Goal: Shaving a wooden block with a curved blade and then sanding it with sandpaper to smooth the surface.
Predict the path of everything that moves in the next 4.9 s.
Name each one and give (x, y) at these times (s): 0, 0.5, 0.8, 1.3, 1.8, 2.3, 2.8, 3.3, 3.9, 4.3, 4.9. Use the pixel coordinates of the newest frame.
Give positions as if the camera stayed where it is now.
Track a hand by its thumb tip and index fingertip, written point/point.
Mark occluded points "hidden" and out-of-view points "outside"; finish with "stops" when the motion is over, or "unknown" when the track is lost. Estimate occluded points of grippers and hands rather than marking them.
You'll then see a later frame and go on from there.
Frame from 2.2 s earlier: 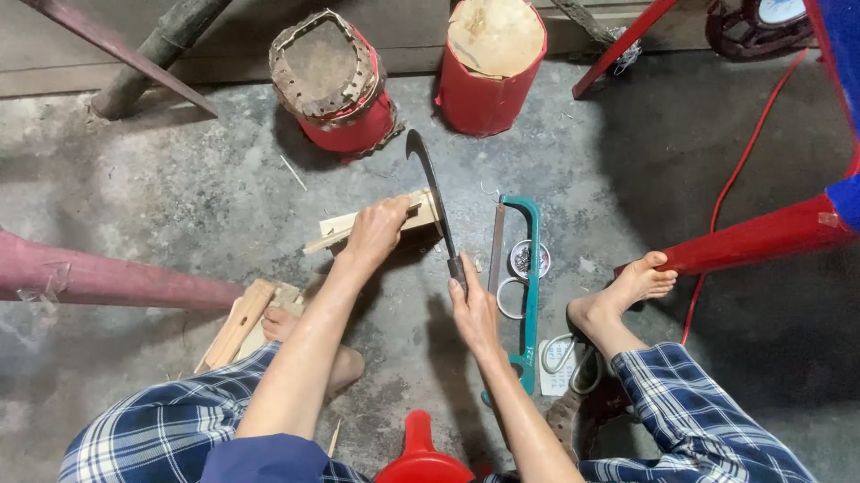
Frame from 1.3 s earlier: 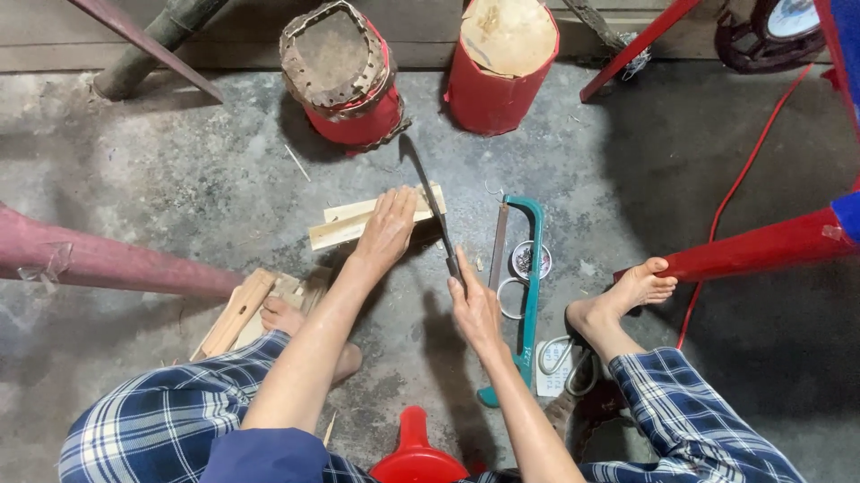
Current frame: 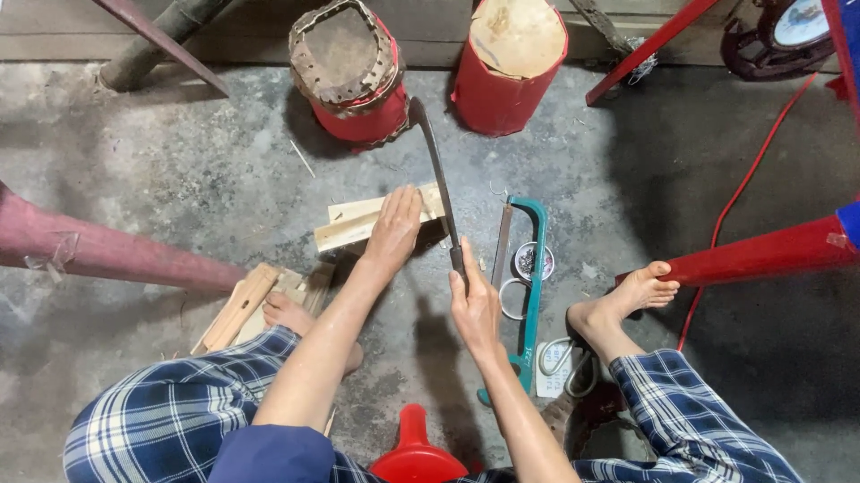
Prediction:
flat pale wooden slat: (363, 225) (354, 219) (350, 215) (348, 216) (351, 218) (348, 218) (348, 220) (344, 220) (415, 193) (426, 248) (427, 264)
left hand: (416, 220)/(417, 194) (418, 212)/(422, 196) (419, 206)/(420, 202) (417, 203)/(408, 205) (418, 203)/(408, 207) (416, 203)/(405, 206) (417, 202)/(404, 205) (415, 202)/(403, 206) (420, 199)/(415, 178) (440, 213)/(441, 176) (398, 211)/(433, 208)
right hand: (451, 269)/(460, 233) (455, 280)/(460, 245) (457, 289)/(460, 257) (456, 285)/(458, 253) (459, 281)/(462, 250) (466, 271)/(475, 234) (458, 280)/(465, 246) (448, 286)/(453, 252) (450, 274)/(452, 253) (452, 276)/(452, 256) (448, 269)/(438, 286)

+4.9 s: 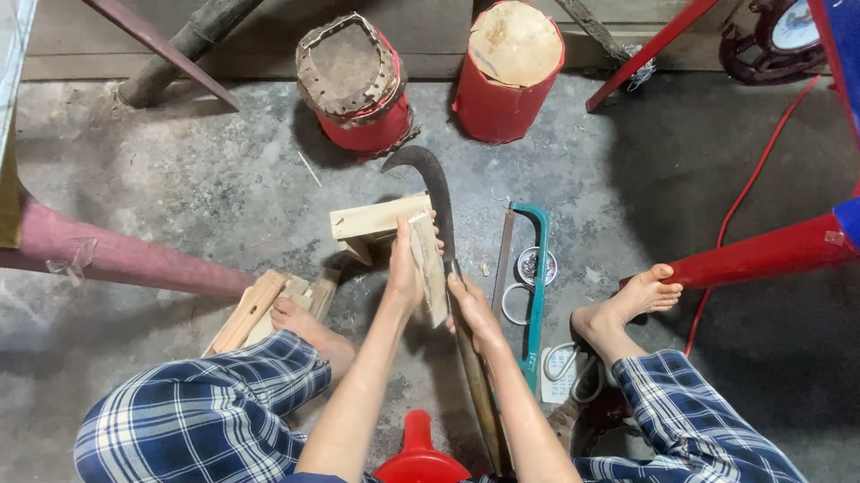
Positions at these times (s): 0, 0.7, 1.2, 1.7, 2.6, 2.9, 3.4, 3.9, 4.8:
flat pale wooden slat: (429, 268) (429, 269) (428, 265) (397, 216) (353, 223) (356, 221) (361, 216) (361, 216) (352, 234)
left hand: (399, 217)/(434, 214) (419, 233)/(418, 238) (405, 254)/(415, 251) (415, 219)/(400, 190) (418, 211)/(405, 206) (417, 200)/(410, 200) (417, 201)/(412, 202) (416, 202)/(408, 202) (411, 210)/(408, 206)
right hand: (449, 274)/(440, 291) (437, 274)/(442, 292) (435, 276)/(441, 293) (439, 274)/(443, 287) (463, 279)/(465, 268) (464, 278)/(468, 245) (461, 277)/(463, 242) (454, 281)/(453, 248) (459, 284)/(467, 271)

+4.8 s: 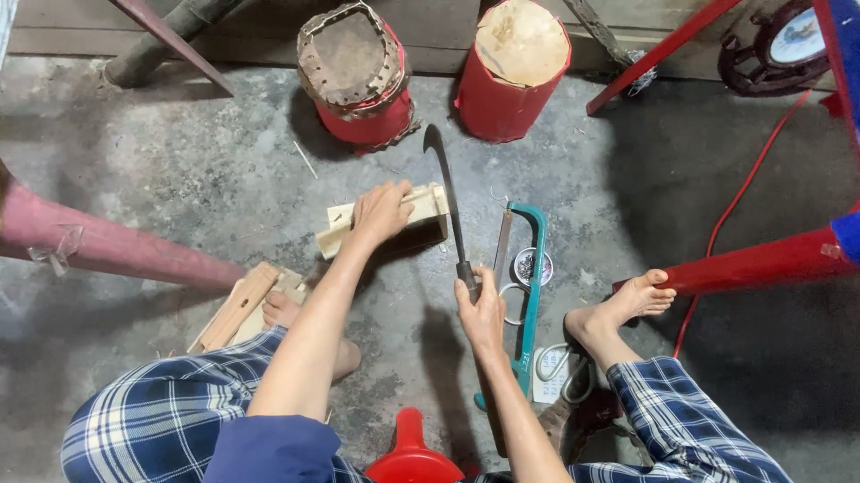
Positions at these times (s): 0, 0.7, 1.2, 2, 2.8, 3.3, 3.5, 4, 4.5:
left hand: (412, 205)/(409, 201) (430, 220)/(419, 187) (416, 207)/(416, 200) (417, 199)/(414, 181) (416, 196)/(415, 183) (416, 197)/(413, 185) (417, 198)/(412, 184) (417, 197)/(413, 182) (425, 192)/(416, 180)
right hand: (459, 283)/(467, 269) (455, 287)/(457, 276) (452, 289)/(454, 278) (455, 278)/(453, 263) (458, 267)/(457, 250) (446, 277)/(447, 259) (452, 276)/(449, 261) (454, 271)/(454, 252) (455, 275)/(445, 269)

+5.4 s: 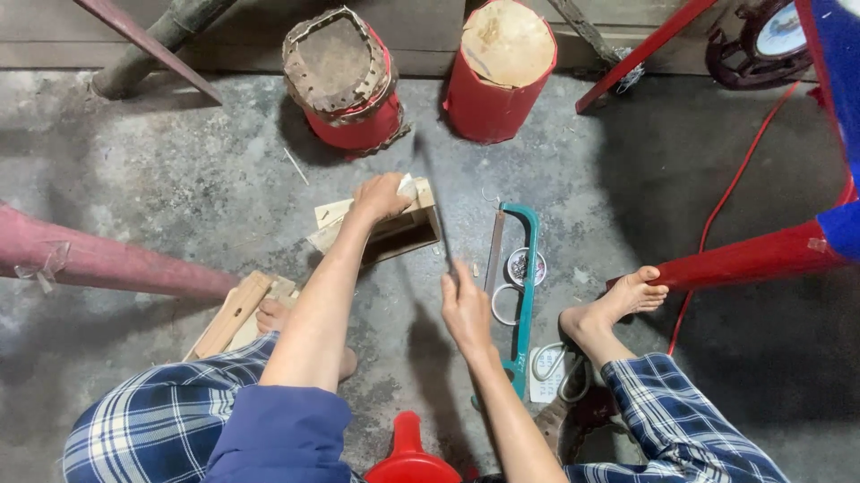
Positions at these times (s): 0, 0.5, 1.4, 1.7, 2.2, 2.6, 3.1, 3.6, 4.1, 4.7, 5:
left hand: (411, 202)/(403, 187) (411, 202)/(403, 188) (410, 207)/(406, 194) (403, 206)/(407, 195) (397, 205)/(397, 205) (395, 202)/(395, 202) (396, 202)/(396, 200) (393, 200)/(393, 198) (394, 202)/(393, 199) (391, 200)/(394, 192) (396, 200)/(397, 193)
right hand: (445, 276)/(446, 264) (442, 277)/(439, 266) (439, 277)/(438, 272) (444, 275)/(430, 277) (453, 270)/(449, 260) (446, 274)/(443, 267) (449, 268)/(446, 259) (433, 278)/(431, 279) (436, 276)/(432, 280) (437, 279)/(425, 281) (445, 278)/(436, 281)

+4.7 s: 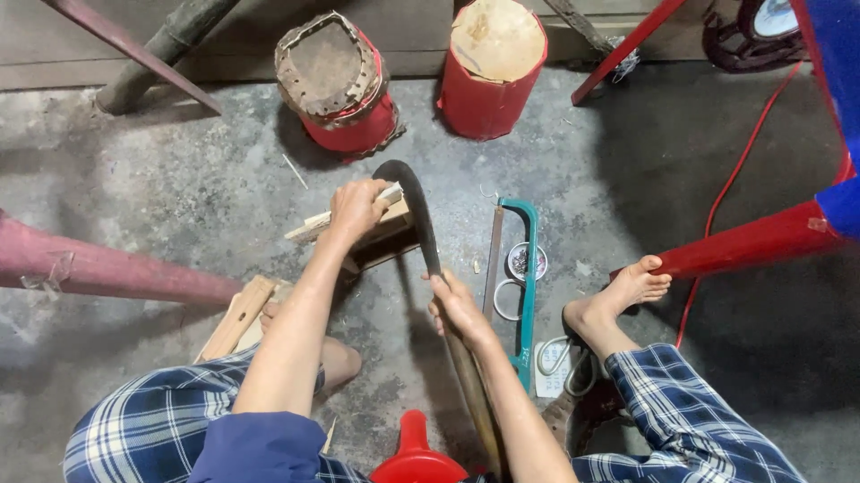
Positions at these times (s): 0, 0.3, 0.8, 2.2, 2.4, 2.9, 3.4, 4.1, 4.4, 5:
flat pale wooden slat: (327, 221) (322, 226) (336, 226) (337, 209) (340, 205) (340, 199) (339, 200) (335, 198) (333, 201) (330, 209)
left hand: (387, 201)/(389, 193) (390, 201)/(392, 194) (398, 208)/(395, 199) (391, 218)/(389, 200) (389, 212)/(391, 203) (385, 211)/(391, 205) (382, 214)/(390, 204) (375, 210)/(386, 206) (375, 210)/(384, 205) (384, 215)/(384, 196)

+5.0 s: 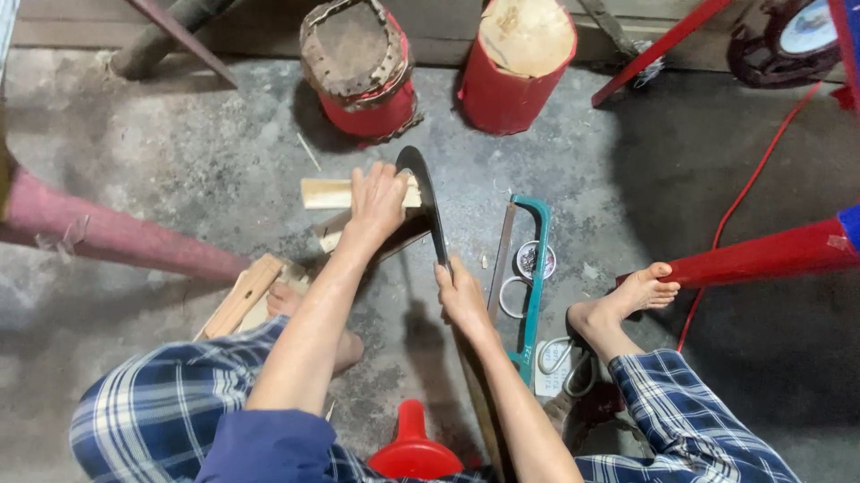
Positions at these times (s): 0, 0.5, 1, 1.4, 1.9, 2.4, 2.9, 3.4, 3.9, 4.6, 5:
curved billhook blade with long wooden handle: (441, 252) (488, 246) (529, 234) (511, 242) (468, 258) (442, 284) (434, 295) (456, 275) (444, 275) (448, 263) (453, 264)
flat pale wooden slat: (347, 193) (351, 212) (382, 333) (401, 343) (414, 261) (395, 288) (388, 304) (389, 303) (373, 278) (403, 298) (412, 301)
small wooden box: (399, 231) (400, 224) (406, 288) (412, 319) stops
left hand: (401, 203)/(402, 184) (386, 215)/(384, 174) (425, 318)/(444, 305) (437, 338)/(433, 319) (423, 244)/(423, 242) (391, 240)/(395, 222) (423, 265)/(419, 241) (423, 262)/(430, 238) (435, 266)/(437, 277) (457, 274)/(457, 263) (448, 268)/(460, 265)
right hand: (438, 265)/(435, 279) (481, 263)/(472, 264) (518, 248)/(508, 248) (507, 254)/(497, 259) (463, 273)/(452, 274) (429, 309)/(441, 300) (413, 328)/(419, 297) (443, 284)/(467, 239) (434, 287)/(454, 241) (443, 282)/(456, 243) (446, 273)/(460, 243)

